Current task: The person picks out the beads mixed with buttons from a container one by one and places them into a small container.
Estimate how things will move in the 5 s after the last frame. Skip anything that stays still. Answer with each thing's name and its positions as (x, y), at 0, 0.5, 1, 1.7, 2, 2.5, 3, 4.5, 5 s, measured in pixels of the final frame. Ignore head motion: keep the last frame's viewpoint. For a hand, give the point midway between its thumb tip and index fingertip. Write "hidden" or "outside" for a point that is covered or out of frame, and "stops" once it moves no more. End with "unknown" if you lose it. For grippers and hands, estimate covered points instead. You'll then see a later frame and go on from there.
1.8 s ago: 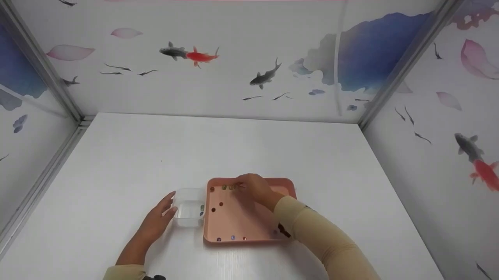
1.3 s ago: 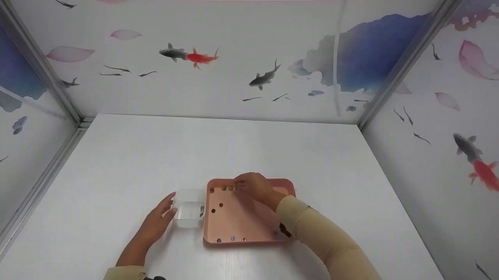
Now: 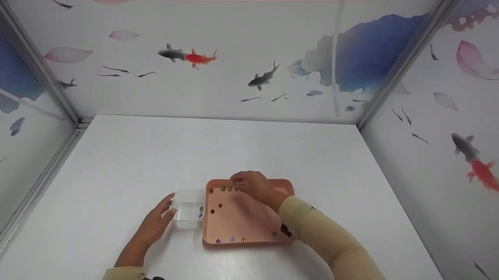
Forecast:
gray-green glass bead: (233, 184) (231, 183) (226, 186) (212, 189) (207, 189) (201, 191) (195, 195) (188, 202) (188, 203)
right hand: (236, 182) (235, 182) (229, 184) (216, 187) (210, 188) (203, 190) (199, 194) (192, 201) (191, 201)

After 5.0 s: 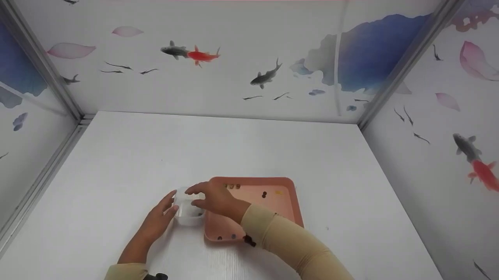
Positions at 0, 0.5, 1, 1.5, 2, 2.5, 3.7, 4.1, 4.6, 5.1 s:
right hand: (193, 198) (193, 194) (200, 193) (205, 189) (214, 186) (219, 186) (234, 186) (237, 185) stops

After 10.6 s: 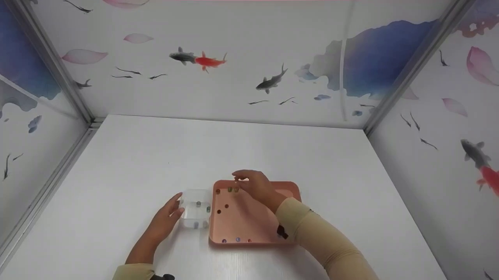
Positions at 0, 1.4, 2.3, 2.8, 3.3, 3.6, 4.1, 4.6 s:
amber glass bead: (236, 180) (224, 180) (211, 182) (208, 186) (204, 187) (203, 188) (202, 189) (199, 192)
right hand: (238, 179) (226, 178) (214, 182) (210, 185) (207, 186) (206, 187) (204, 188) (202, 191)

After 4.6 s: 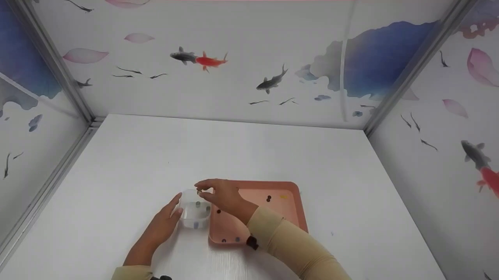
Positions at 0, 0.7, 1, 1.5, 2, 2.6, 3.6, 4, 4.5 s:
amber glass bead: (199, 191) (197, 198) (196, 199) (196, 202) stops
right hand: (202, 191) (199, 197) (199, 198) (198, 200) (198, 201) (196, 194) (203, 191) (210, 189) (215, 187)

